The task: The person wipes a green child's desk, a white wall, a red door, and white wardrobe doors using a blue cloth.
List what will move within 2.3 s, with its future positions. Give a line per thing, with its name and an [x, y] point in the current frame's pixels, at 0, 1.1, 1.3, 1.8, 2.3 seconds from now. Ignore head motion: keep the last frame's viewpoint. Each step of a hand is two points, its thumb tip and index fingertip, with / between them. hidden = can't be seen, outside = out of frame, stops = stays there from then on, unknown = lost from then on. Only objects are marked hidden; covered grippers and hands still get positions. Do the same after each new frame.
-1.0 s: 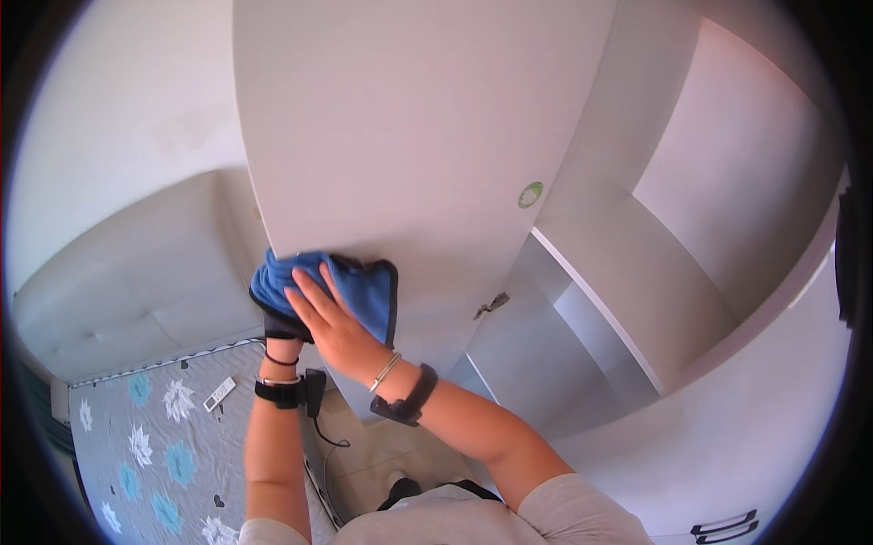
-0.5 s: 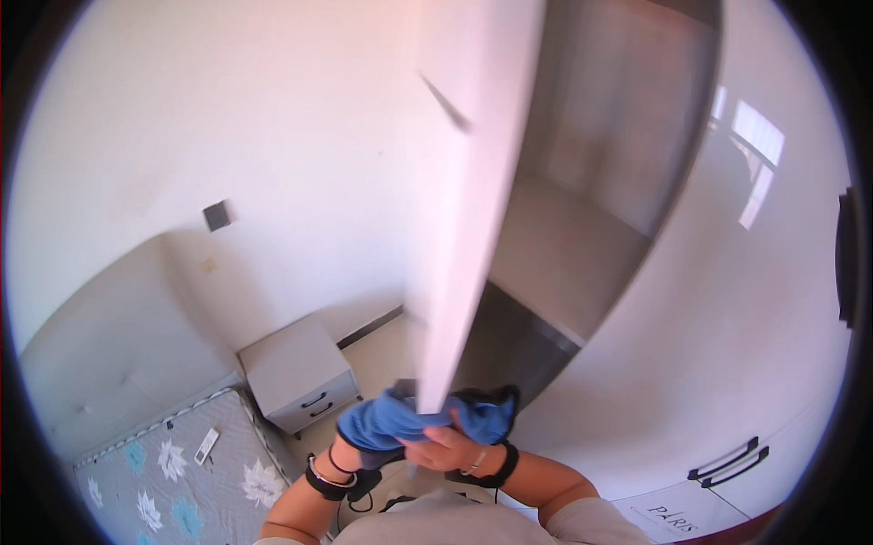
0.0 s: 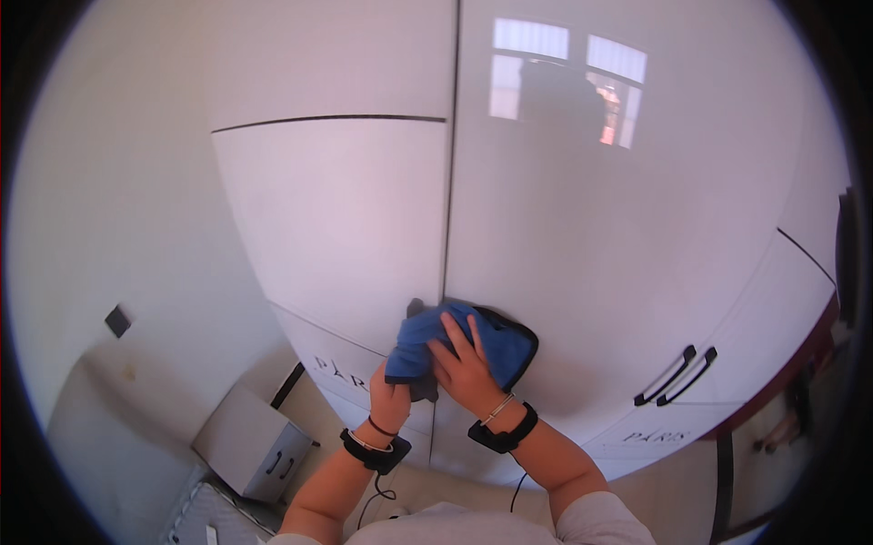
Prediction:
blue cloth with black trim: [457, 342] [535, 325] [526, 379] [535, 389] [560, 393]
left hand: [406, 367]/[418, 355] [481, 351]/[495, 303] [472, 394]/[478, 363] [509, 390]/[510, 374] [542, 398]/[555, 385]
right hand: [437, 356]/[432, 340] [557, 347]/[567, 328] [544, 391]/[549, 376] [540, 407]/[544, 393] [561, 423]/[570, 410]

